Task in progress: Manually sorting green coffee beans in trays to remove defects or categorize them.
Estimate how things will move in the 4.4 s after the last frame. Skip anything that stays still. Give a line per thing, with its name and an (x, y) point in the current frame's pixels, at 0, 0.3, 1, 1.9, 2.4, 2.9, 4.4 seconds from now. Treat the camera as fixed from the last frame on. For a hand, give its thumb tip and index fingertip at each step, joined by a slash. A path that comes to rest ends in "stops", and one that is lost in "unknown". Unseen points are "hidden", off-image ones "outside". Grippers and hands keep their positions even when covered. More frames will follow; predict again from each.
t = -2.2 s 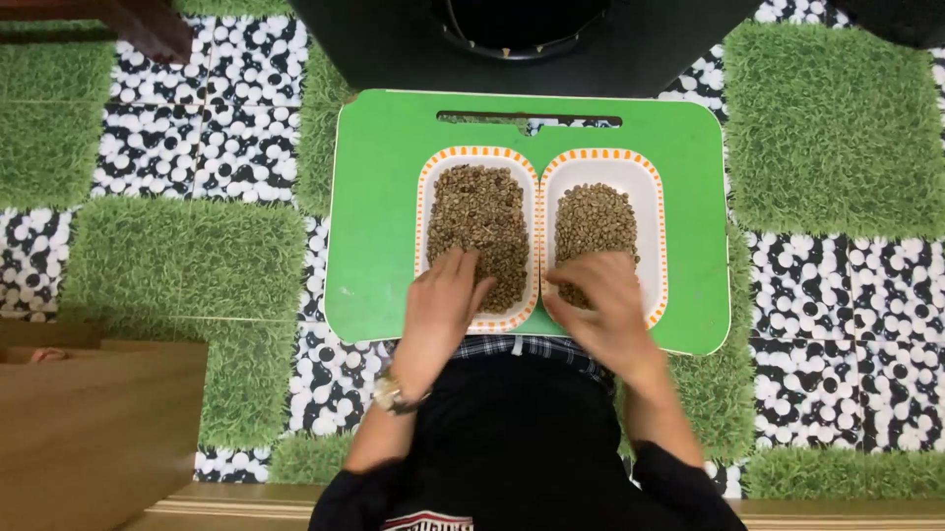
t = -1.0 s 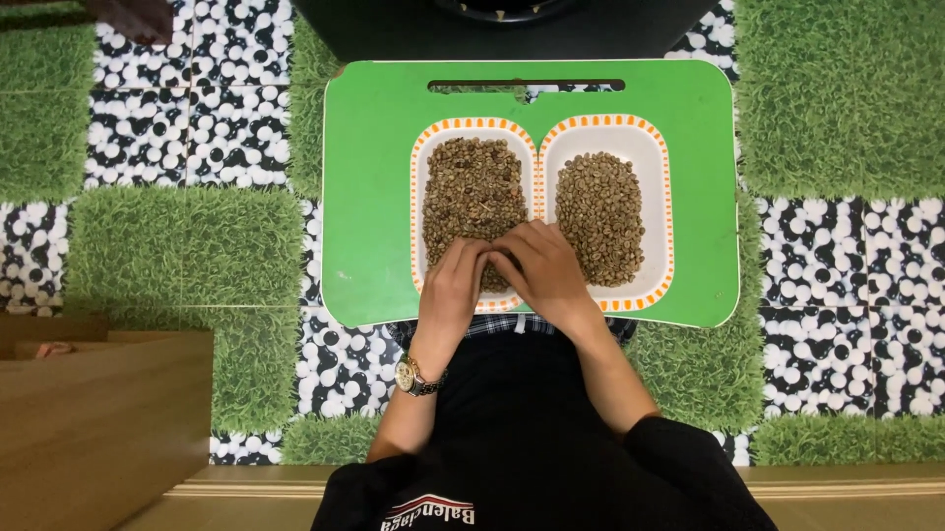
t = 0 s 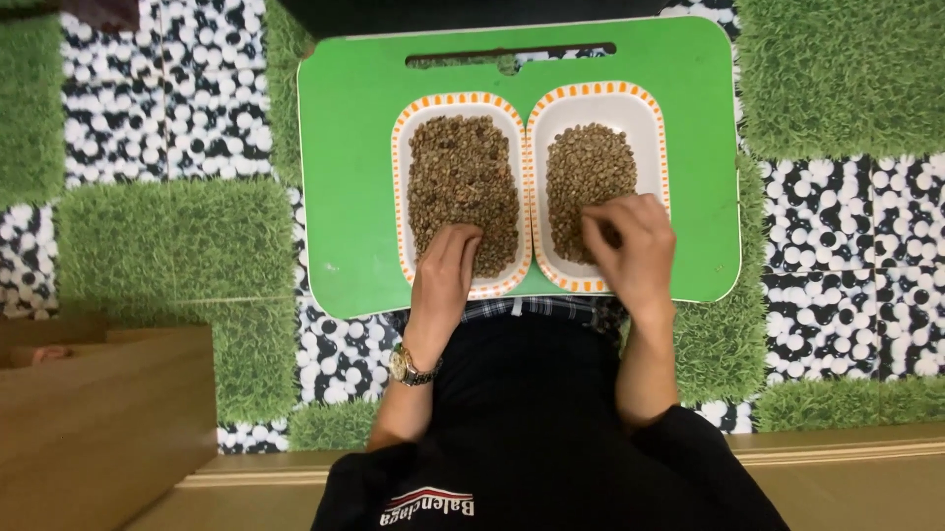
left hand: (474, 235)/(482, 233) (473, 237)/(478, 235) (503, 251)/(503, 245) (541, 243)/(548, 238) (530, 244)/(534, 235) (475, 246)/(463, 235) (465, 229)/(472, 225)
right hand: (582, 220)/(583, 217) (577, 218)/(584, 217) (509, 245)/(507, 237) (602, 219)/(602, 212) (523, 235)/(528, 240) (484, 238)/(495, 235) (483, 222)/(492, 223)

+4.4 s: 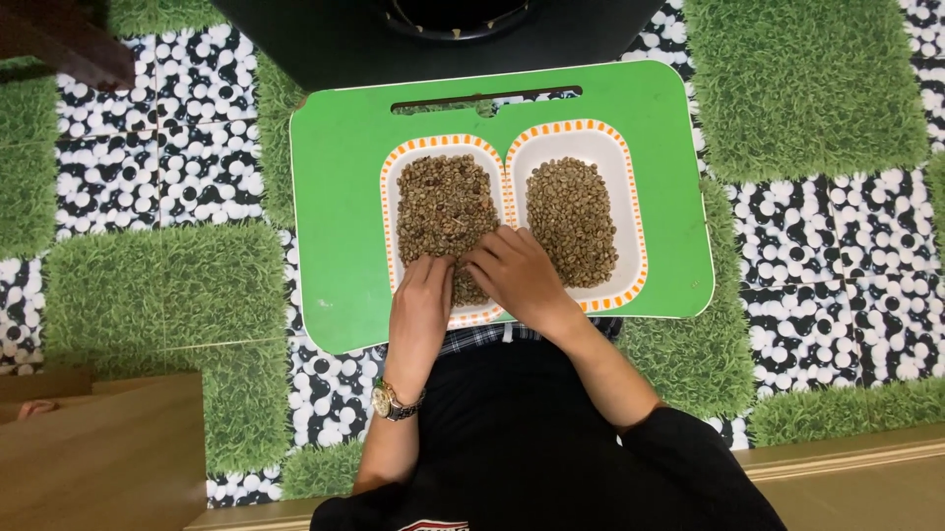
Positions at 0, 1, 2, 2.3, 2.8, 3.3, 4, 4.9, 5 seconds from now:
left hand: (450, 268)/(456, 264) (462, 270)/(465, 272) (469, 274)/(468, 273) (480, 267)/(479, 262) (561, 264)/(558, 271) (587, 262)/(581, 261) (471, 300)/(450, 287) (457, 283)/(456, 280) (458, 284)/(456, 279)
right hand: (467, 259)/(475, 260) (464, 266)/(474, 266) (473, 269)/(478, 270) (517, 256)/(522, 256) (563, 261)/(561, 260) (599, 260)/(601, 256) (505, 276)/(510, 268) (465, 280)/(469, 271) (466, 280)/(471, 270)

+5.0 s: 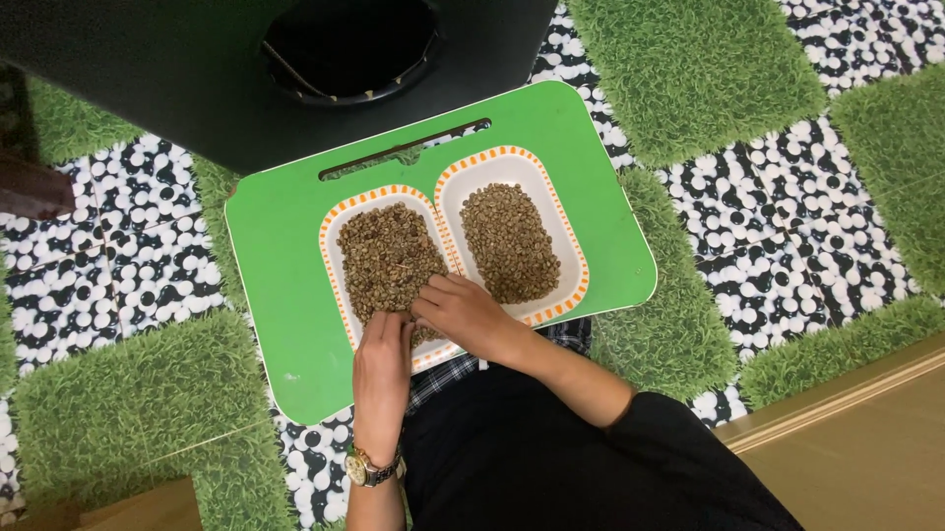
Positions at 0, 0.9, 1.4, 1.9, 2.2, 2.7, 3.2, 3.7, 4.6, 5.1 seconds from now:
left hand: (409, 330)/(407, 326) (415, 329)/(413, 321) (424, 324)/(420, 314) (412, 322)/(413, 313) (423, 319)/(427, 311) (447, 316)/(451, 309) (493, 293)/(485, 295) (480, 303)/(456, 304) (415, 325)/(408, 327) (411, 319)/(409, 324)
right hand: (418, 323)/(421, 313) (494, 271)/(492, 264) (437, 325)/(438, 304) (445, 303)/(441, 298) (502, 266)/(502, 259) (452, 307)/(447, 306) (506, 276)/(506, 273) (526, 255)/(527, 256) (416, 316)/(423, 309) (414, 306)/(421, 311)

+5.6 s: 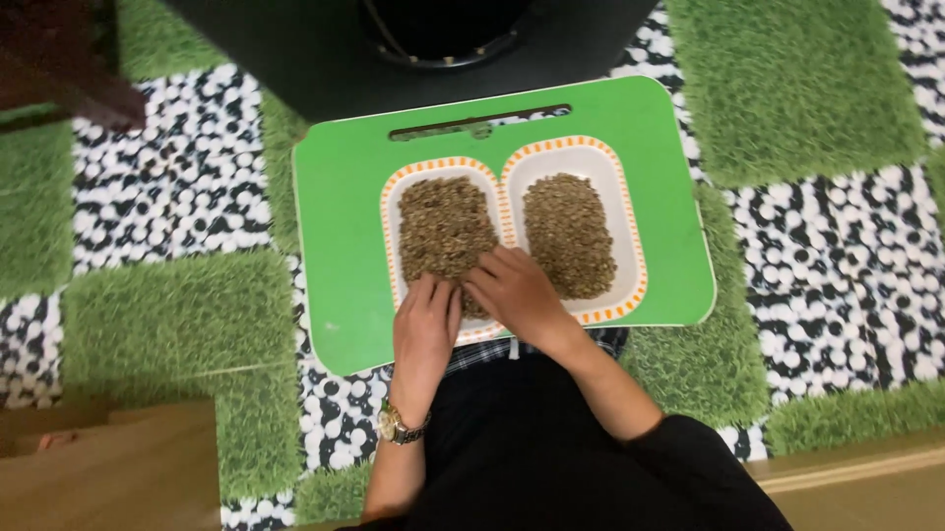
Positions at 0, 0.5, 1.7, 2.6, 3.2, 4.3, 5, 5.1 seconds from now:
left hand: (457, 288)/(455, 296) (470, 293)/(470, 299) (512, 285)/(487, 279) (471, 290)/(466, 287) (477, 291)/(474, 287) (472, 288)/(480, 294) (496, 300)/(503, 300) (496, 300)/(503, 299)
right hand: (465, 281)/(474, 283) (493, 280)/(496, 277) (586, 252)/(586, 240) (538, 268)/(544, 254) (511, 277)/(514, 268) (527, 270)/(532, 263) (502, 294)/(499, 293) (501, 296)/(498, 296)

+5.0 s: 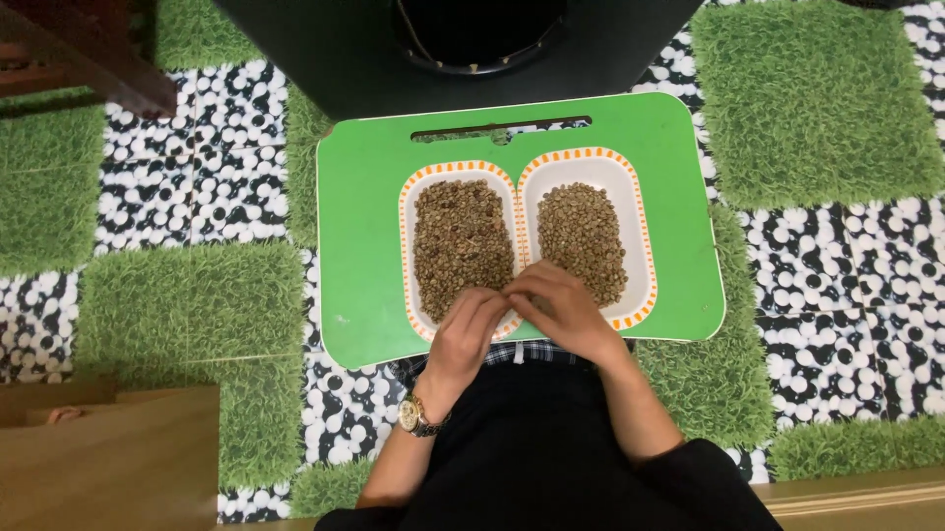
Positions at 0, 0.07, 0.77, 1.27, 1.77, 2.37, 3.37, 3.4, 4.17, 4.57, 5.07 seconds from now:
left hand: (506, 301)/(513, 302) (506, 301)/(513, 301) (476, 280)/(462, 271) (469, 275)/(471, 278) (469, 279)/(476, 277) (487, 280)/(490, 279) (510, 283)/(490, 275) (504, 284)/(481, 275) (475, 286)/(474, 276) (471, 287)/(472, 277) (469, 292)/(468, 282)
right hand: (511, 295)/(508, 295) (510, 298)/(507, 297) (565, 265)/(576, 262) (497, 269)/(501, 252) (477, 269)/(482, 261) (507, 266)/(513, 260) (603, 265)/(616, 263) (602, 265)/(615, 262) (481, 286)/(482, 270) (483, 283)/(480, 272) (479, 289)/(472, 275)

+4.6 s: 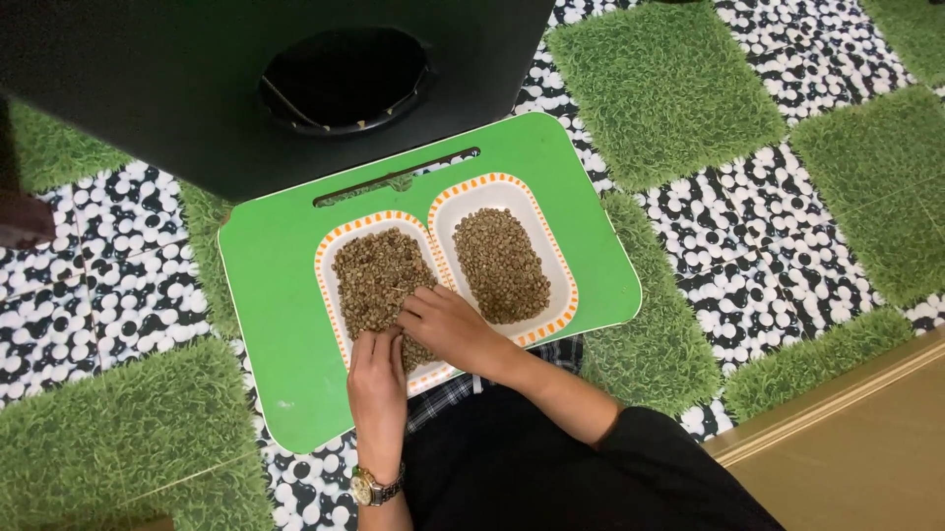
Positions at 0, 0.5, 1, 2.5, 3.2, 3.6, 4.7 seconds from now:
green lap table: (428, 273) (428, 273) (428, 273) (428, 258) (410, 281) (451, 287) (445, 283)
white orange-rimmed tray of darker beans: (388, 304) (388, 304) (388, 304) (416, 301) (370, 325) (412, 325) (412, 325)
white orange-rimmed tray of paler beans: (502, 263) (502, 263) (502, 263) (498, 254) (478, 283) (520, 281) (520, 281)
left hand: (399, 341)/(398, 331) (397, 348)/(393, 338) (413, 340)/(414, 337) (277, 341)/(253, 331) (247, 350)/(225, 343) (312, 360)/(282, 348) (408, 361)/(422, 344)
right hand: (413, 332)/(408, 322) (409, 339)/(398, 328) (436, 329)/(423, 320) (595, 220)/(599, 220) (576, 241)/(590, 244) (601, 238)/(618, 237) (432, 358)/(430, 340)

